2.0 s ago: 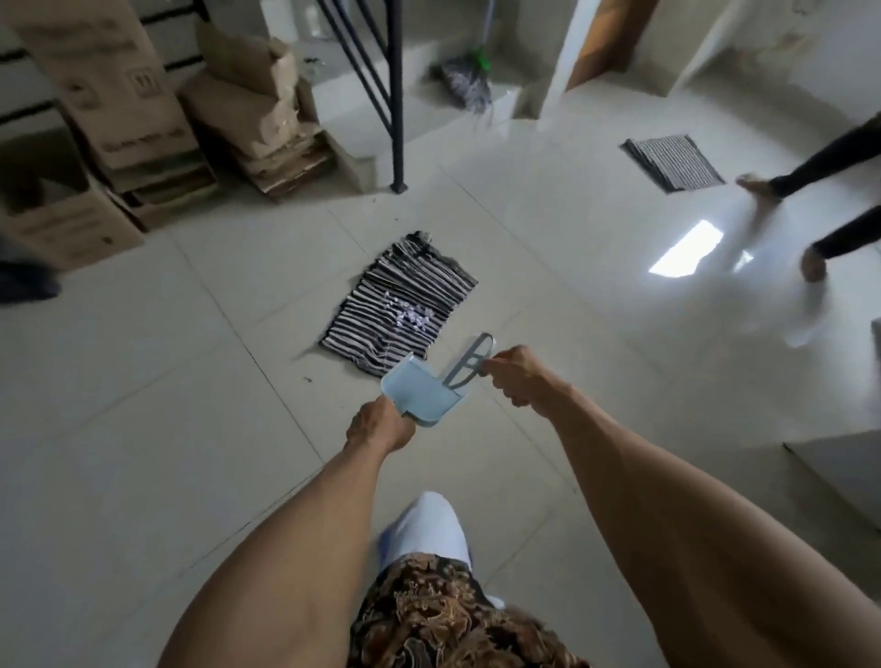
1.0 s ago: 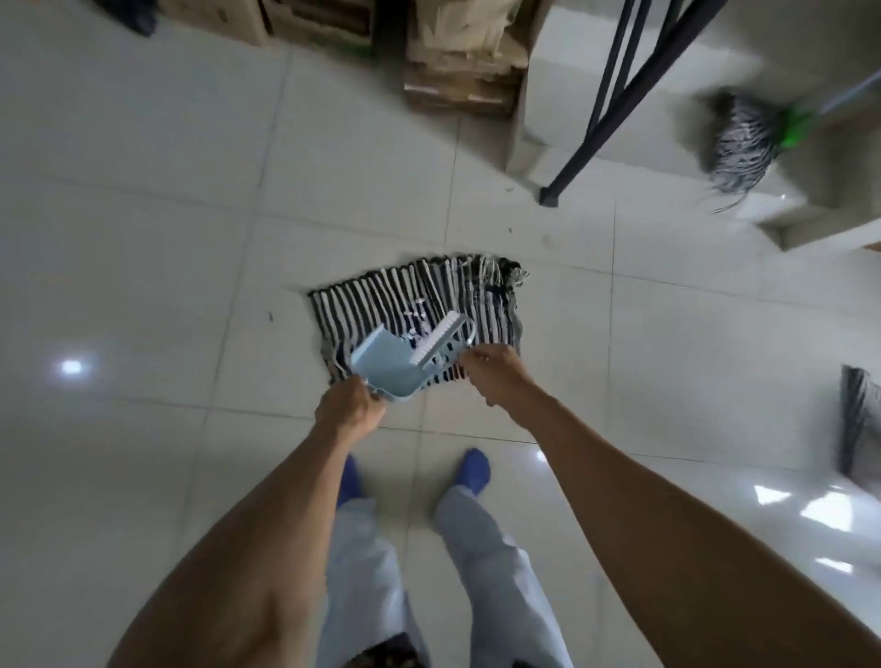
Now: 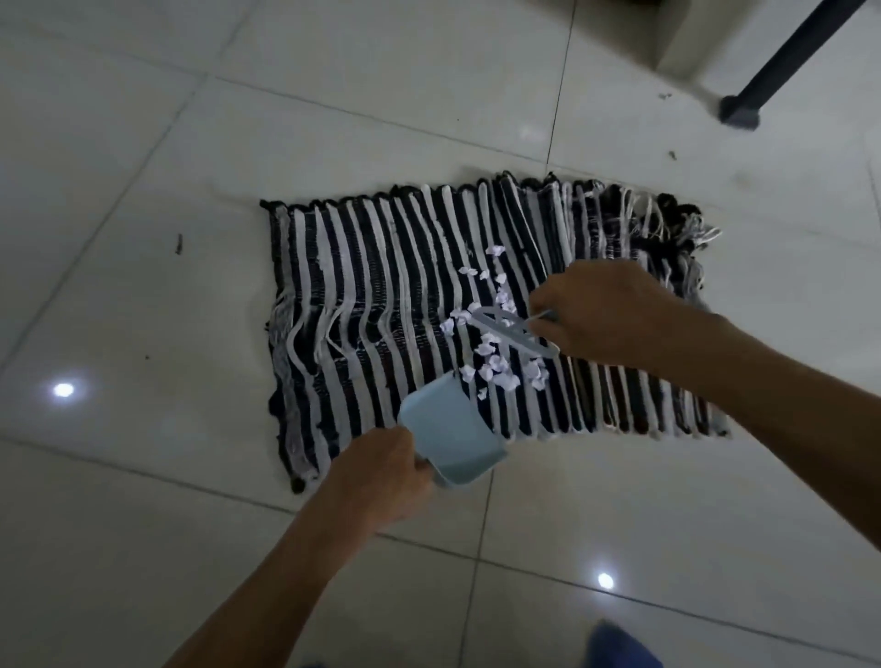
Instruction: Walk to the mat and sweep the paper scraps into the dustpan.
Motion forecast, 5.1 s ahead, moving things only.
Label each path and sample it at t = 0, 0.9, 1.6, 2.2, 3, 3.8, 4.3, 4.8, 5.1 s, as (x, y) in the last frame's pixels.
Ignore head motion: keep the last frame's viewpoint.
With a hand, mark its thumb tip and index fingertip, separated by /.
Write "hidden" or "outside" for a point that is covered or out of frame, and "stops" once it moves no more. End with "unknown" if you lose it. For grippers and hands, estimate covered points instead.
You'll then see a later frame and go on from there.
small blue dustpan: (452, 431) (458, 444) (470, 446) (466, 445) (431, 369) (445, 435) (458, 439) (451, 408) (456, 403)
small blue hand brush with white bristles: (513, 332) (522, 350) (479, 420) (478, 414) (448, 303) (519, 355) (479, 390) (482, 362) (468, 375)
white paper scraps: (496, 337) (477, 368) (481, 370) (476, 365) (440, 352) (444, 419) (451, 425) (447, 392) (446, 396)
left hand: (432, 456)/(406, 465) (441, 476)/(426, 501) (442, 487)/(442, 498) (450, 478)/(440, 498) (420, 403)/(407, 424) (417, 470)/(402, 475) (438, 464)/(419, 466) (431, 437)/(414, 447) (436, 428)/(417, 435)
right hand: (521, 317)/(532, 314) (544, 338)/(553, 354) (500, 413)/(512, 414) (503, 426)/(507, 410) (462, 291)/(468, 295) (542, 342)/(548, 358) (512, 375)/(510, 389) (496, 353)/(497, 359) (498, 365)/(496, 370)

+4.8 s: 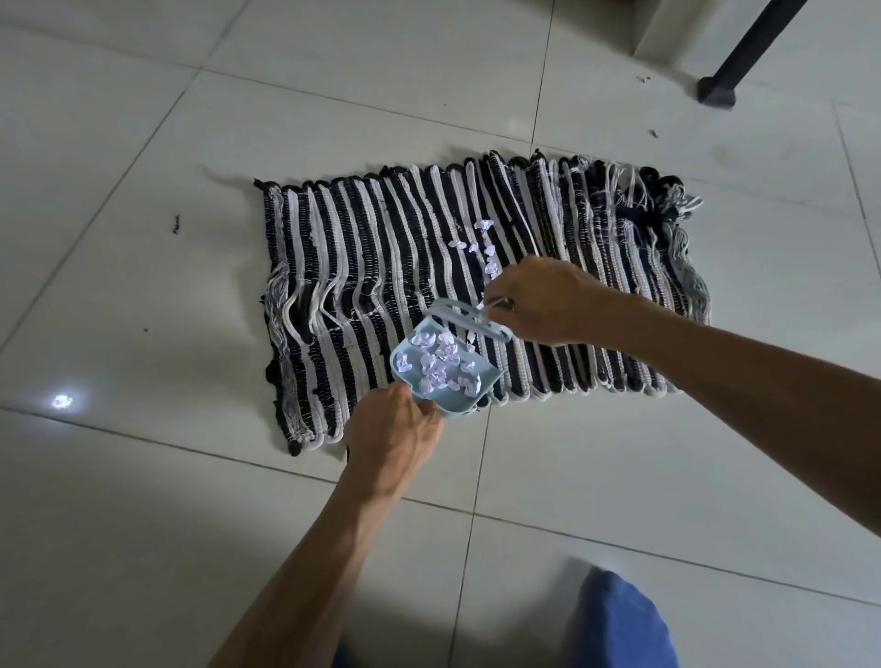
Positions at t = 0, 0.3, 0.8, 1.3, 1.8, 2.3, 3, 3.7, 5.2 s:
small blue dustpan: (443, 368) (448, 363) (461, 334) (464, 339) (455, 306) (457, 318) (458, 329) (461, 364) (432, 192)
small blue hand brush with white bristles: (471, 318) (457, 326) (496, 260) (474, 313) (467, 190) (465, 288) (477, 269) (520, 293) (452, 159)
white paper scraps: (440, 364) (440, 368) (457, 338) (460, 346) (447, 311) (451, 323) (454, 337) (458, 370) (421, 200)
left hand: (424, 395)/(408, 407) (429, 387)/(410, 397) (441, 361)/(430, 374) (454, 370)/(444, 384) (443, 332)/(431, 350) (446, 350)/(434, 359) (438, 365)/(428, 375) (435, 393)/(424, 409) (403, 234)/(395, 251)
right hand: (484, 308)/(486, 317) (485, 314)/(484, 322) (514, 248)/(519, 261) (503, 303)/(501, 314) (483, 172)/(484, 177) (478, 279)/(479, 282) (491, 257)/(495, 265) (539, 273)/(555, 292) (477, 131)/(496, 152)

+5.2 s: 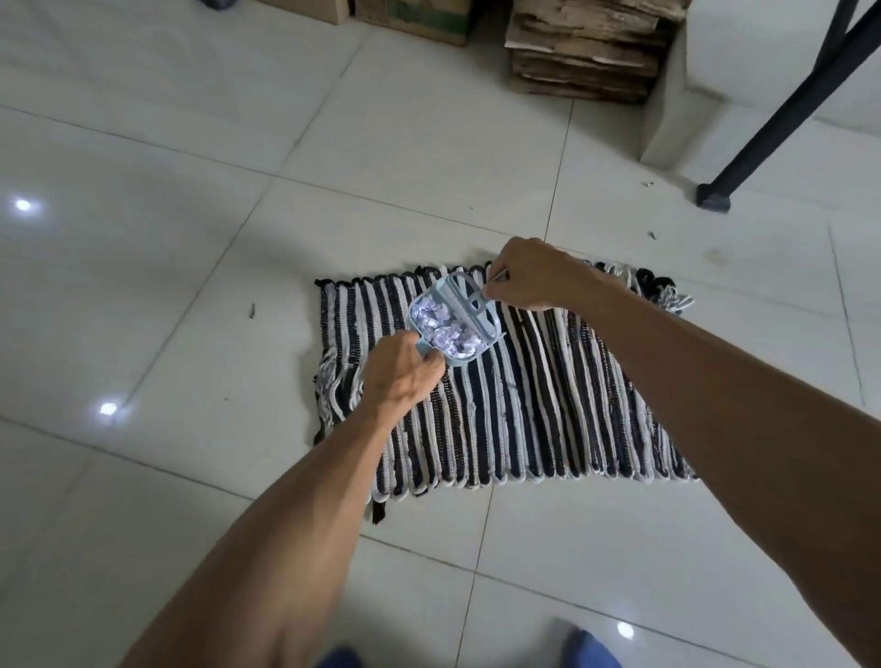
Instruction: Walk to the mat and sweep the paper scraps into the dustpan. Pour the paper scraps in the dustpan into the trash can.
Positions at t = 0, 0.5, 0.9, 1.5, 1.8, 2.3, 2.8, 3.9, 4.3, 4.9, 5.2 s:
small blue dustpan: (453, 324) outside hidden hidden hidden hidden hidden hidden hidden hidden hidden
small blue hand brush with white bristles: (469, 304) outside hidden hidden hidden hidden hidden hidden hidden hidden hidden
white paper scraps: (445, 329) (434, 202) hidden hidden hidden hidden hidden hidden hidden hidden hidden
left hand: (429, 355)/(422, 368) outside unknown

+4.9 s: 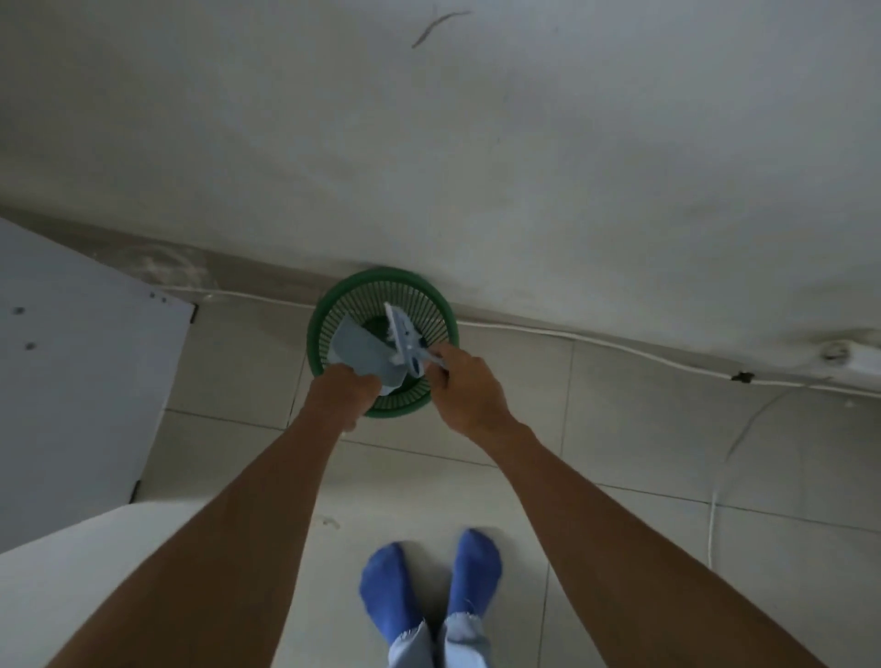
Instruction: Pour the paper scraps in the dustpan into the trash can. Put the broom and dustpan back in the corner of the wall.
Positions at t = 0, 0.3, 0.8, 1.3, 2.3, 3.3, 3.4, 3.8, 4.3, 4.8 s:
small blue dustpan: (363, 355) (364, 351) (414, 376) (536, 425) (512, 379) (525, 388) (525, 388) (525, 388) (525, 388) hidden
small blue hand brush with white bristles: (407, 342) (405, 340) (434, 370) (548, 431) (513, 388) (519, 394) (519, 394) (519, 394) (519, 394) hidden
left hand: (367, 386)/(362, 401) (371, 375)/(366, 396) (385, 362)/(381, 351) (529, 399)/(528, 388) (498, 381)/(478, 353) (599, 359)/(565, 307) (660, 362)/(612, 296) unknown
right hand: (434, 362)/(429, 358) (433, 353)/(430, 357) (473, 383)/(483, 369) (552, 415)/(553, 411) (526, 362)/(527, 359) (643, 354)/(639, 341) (708, 334)/(695, 319) unknown

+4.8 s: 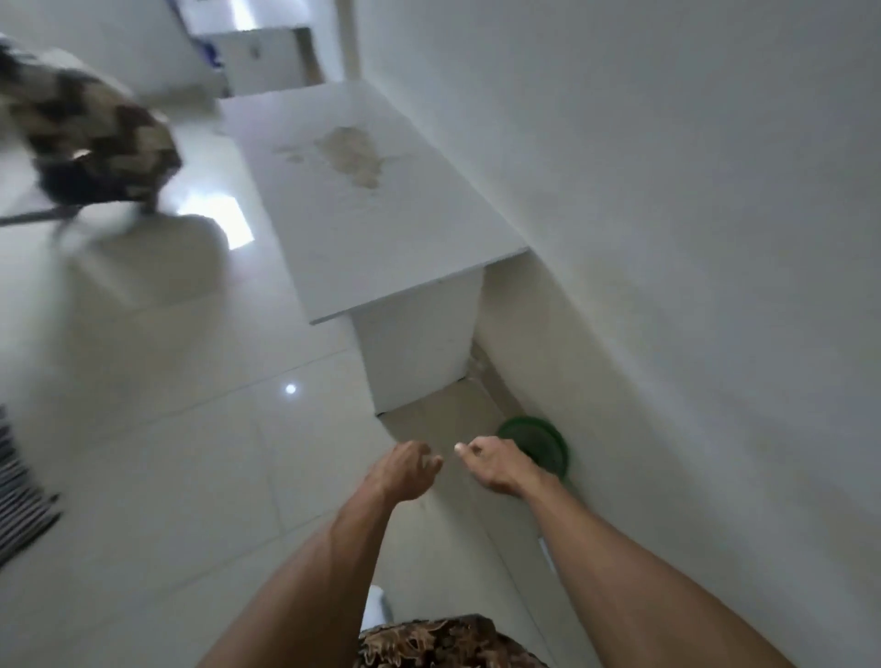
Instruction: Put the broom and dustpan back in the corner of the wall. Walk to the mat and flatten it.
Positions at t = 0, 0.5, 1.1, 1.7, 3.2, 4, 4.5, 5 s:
black and white striped mat: (16, 496) (16, 496) (16, 496) (16, 496) (16, 496) outside outside outside
left hand: (440, 458)/(426, 458) (151, 502)/(154, 509) outside outside outside outside outside outside
right hand: (457, 445)/(469, 460) (191, 469)/(224, 473) outside outside outside outside outside outside

